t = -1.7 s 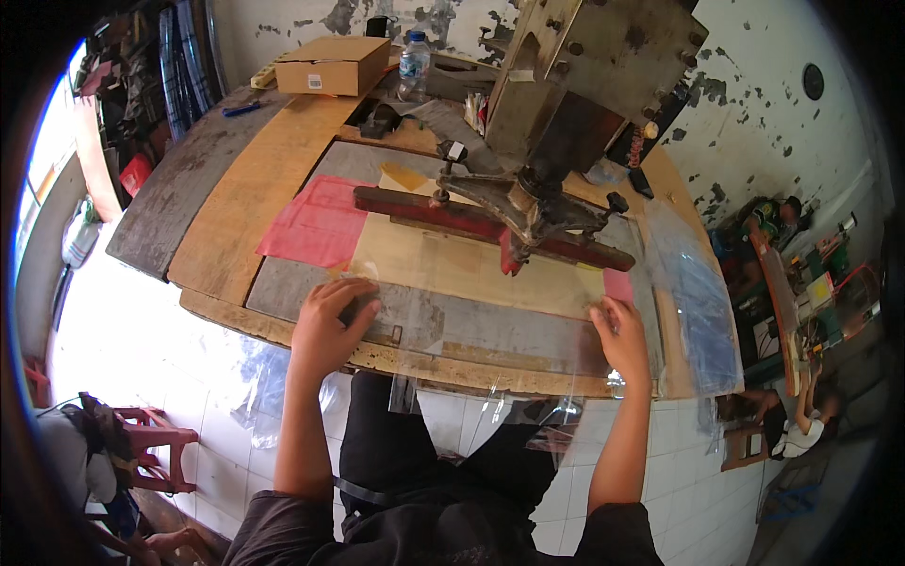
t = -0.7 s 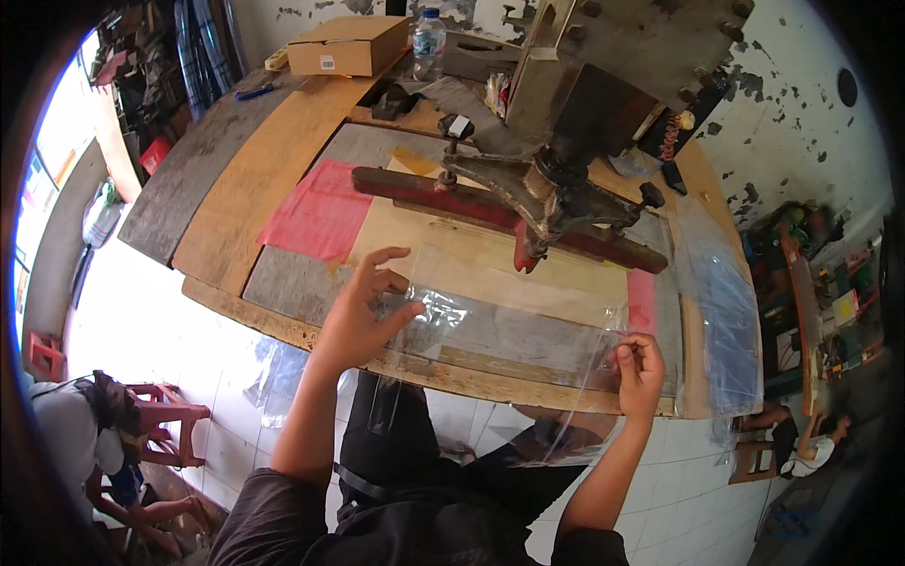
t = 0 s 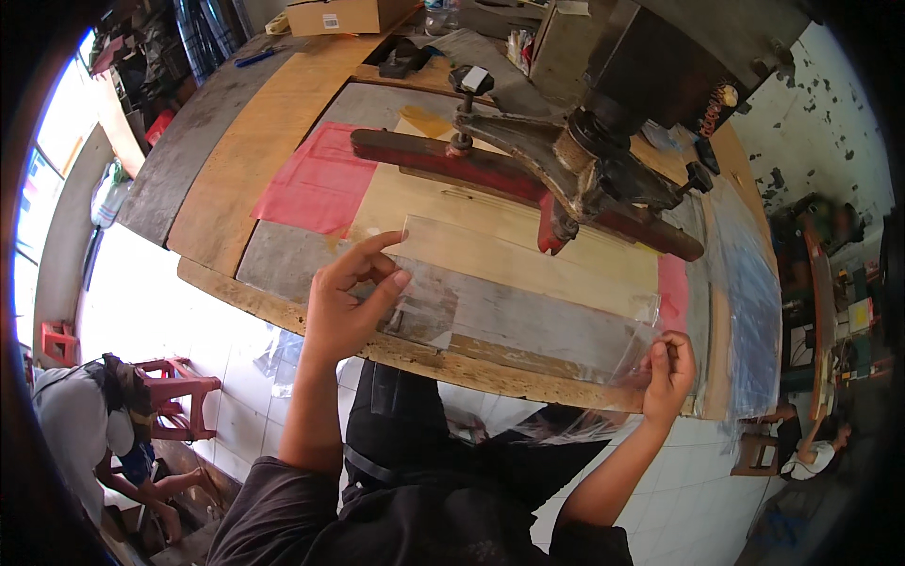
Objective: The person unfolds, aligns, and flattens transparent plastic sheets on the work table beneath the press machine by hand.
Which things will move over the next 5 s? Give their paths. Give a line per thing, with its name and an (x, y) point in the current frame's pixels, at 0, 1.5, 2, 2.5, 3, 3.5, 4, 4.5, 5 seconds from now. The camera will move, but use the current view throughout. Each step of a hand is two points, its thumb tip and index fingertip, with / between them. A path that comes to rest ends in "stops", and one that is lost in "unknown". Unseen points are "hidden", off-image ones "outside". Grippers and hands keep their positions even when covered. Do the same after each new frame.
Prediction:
transparent plastic sheet: (512, 333) (519, 365) (541, 389) (556, 402) (549, 389) (554, 393) (587, 452) (592, 467) (586, 442)
left hand: (402, 277)/(401, 237) (411, 310)/(402, 295) (396, 295)/(408, 240) (394, 299)/(403, 248) (387, 296)/(391, 246) (468, 370)/(458, 276) (540, 455)/(550, 432) (551, 446)/(543, 442) (541, 430)/(533, 418)
right hand: (658, 342)/(657, 342) (644, 368)/(654, 343) (704, 376)/(701, 362) (718, 386)/(723, 369) (700, 383)/(715, 356) (677, 422)/(697, 398) (657, 460)/(682, 452) (667, 466)/(686, 473) (663, 426)/(692, 419)

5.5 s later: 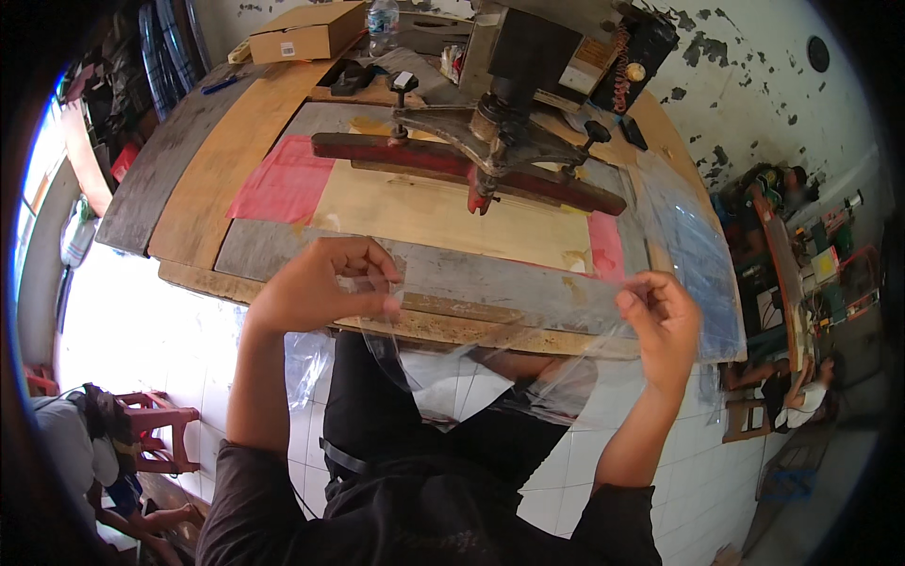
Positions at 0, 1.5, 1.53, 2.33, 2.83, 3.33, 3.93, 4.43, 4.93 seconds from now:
transparent plastic sheet: (495, 333) (478, 290) (478, 290) (466, 288) (465, 287) (463, 287) (463, 295) (467, 291) (469, 282)
left hand: (398, 306)/(393, 282) (383, 226)/(394, 201) stops
right hand: (619, 296)/(627, 280) (550, 257)/(558, 230) (550, 257)/(558, 230) (553, 254)/(558, 229) (554, 253)/(560, 228) (554, 251)/(562, 229) (552, 251)/(561, 228) (552, 250)/(562, 227) (548, 296)/(566, 259)

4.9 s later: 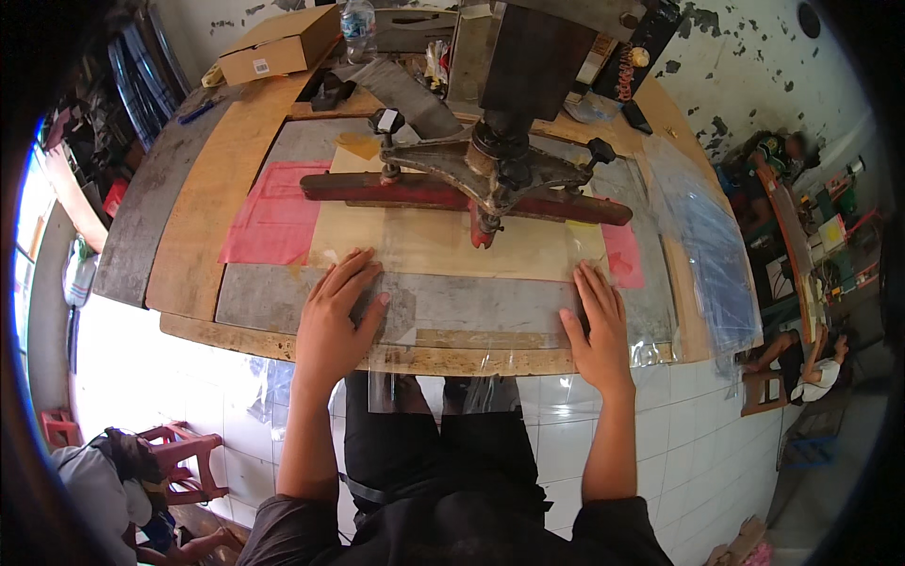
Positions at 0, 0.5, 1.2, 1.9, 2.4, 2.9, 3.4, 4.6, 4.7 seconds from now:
transparent plastic sheet: (481, 308) (481, 309) (480, 308) (482, 312) (484, 312) (485, 347) (484, 348) (480, 336) (480, 336)
left hand: (381, 299)/(378, 268) (382, 301)/(377, 271) (378, 299)/(374, 269) (389, 301)/(379, 269) (390, 304)/(381, 270) (390, 314)/(382, 293) (354, 303)/(365, 315) (373, 291)/(362, 265) (372, 287)/(366, 264)
right hand: (563, 312)/(580, 271) (562, 313)/(579, 273) (562, 312)/(579, 273) (570, 308)/(581, 270) (582, 251)/(588, 246) (616, 317)/(607, 318) (624, 308)/(617, 307) (605, 286)/(612, 272) (594, 282)/(596, 267)

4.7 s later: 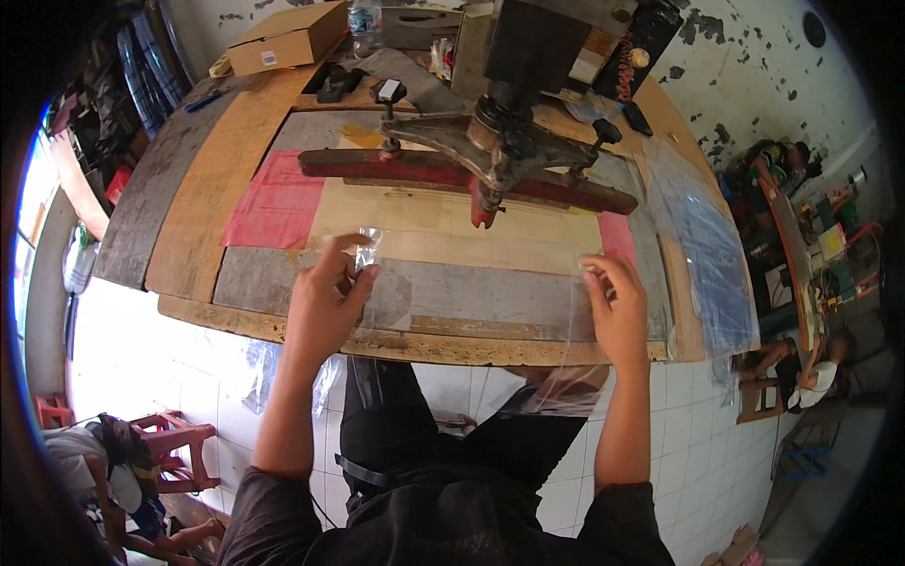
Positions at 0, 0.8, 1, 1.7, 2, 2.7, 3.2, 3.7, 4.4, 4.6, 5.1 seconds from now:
transparent plastic sheet: (475, 323) (481, 301) stops
left hand: (368, 270)/(363, 247) (380, 238)/(394, 217) (380, 238)/(396, 215) (378, 246)/(388, 225) (387, 246)/(394, 224) (387, 243)/(394, 220) (384, 243)/(390, 221) (383, 242)/(391, 219) (380, 264)/(384, 237) (370, 292)/(371, 260) (371, 294)/(370, 268)
right hand: (591, 274)/(593, 259) (580, 244)/(569, 229) (581, 246)/(572, 230) (576, 254)/(561, 234) (582, 256)/(568, 231) (585, 255)/(570, 229) (582, 253)/(569, 229) (580, 253)/(569, 229) (577, 275)/(574, 247) (560, 303)/(571, 268) (564, 304)/(576, 275)

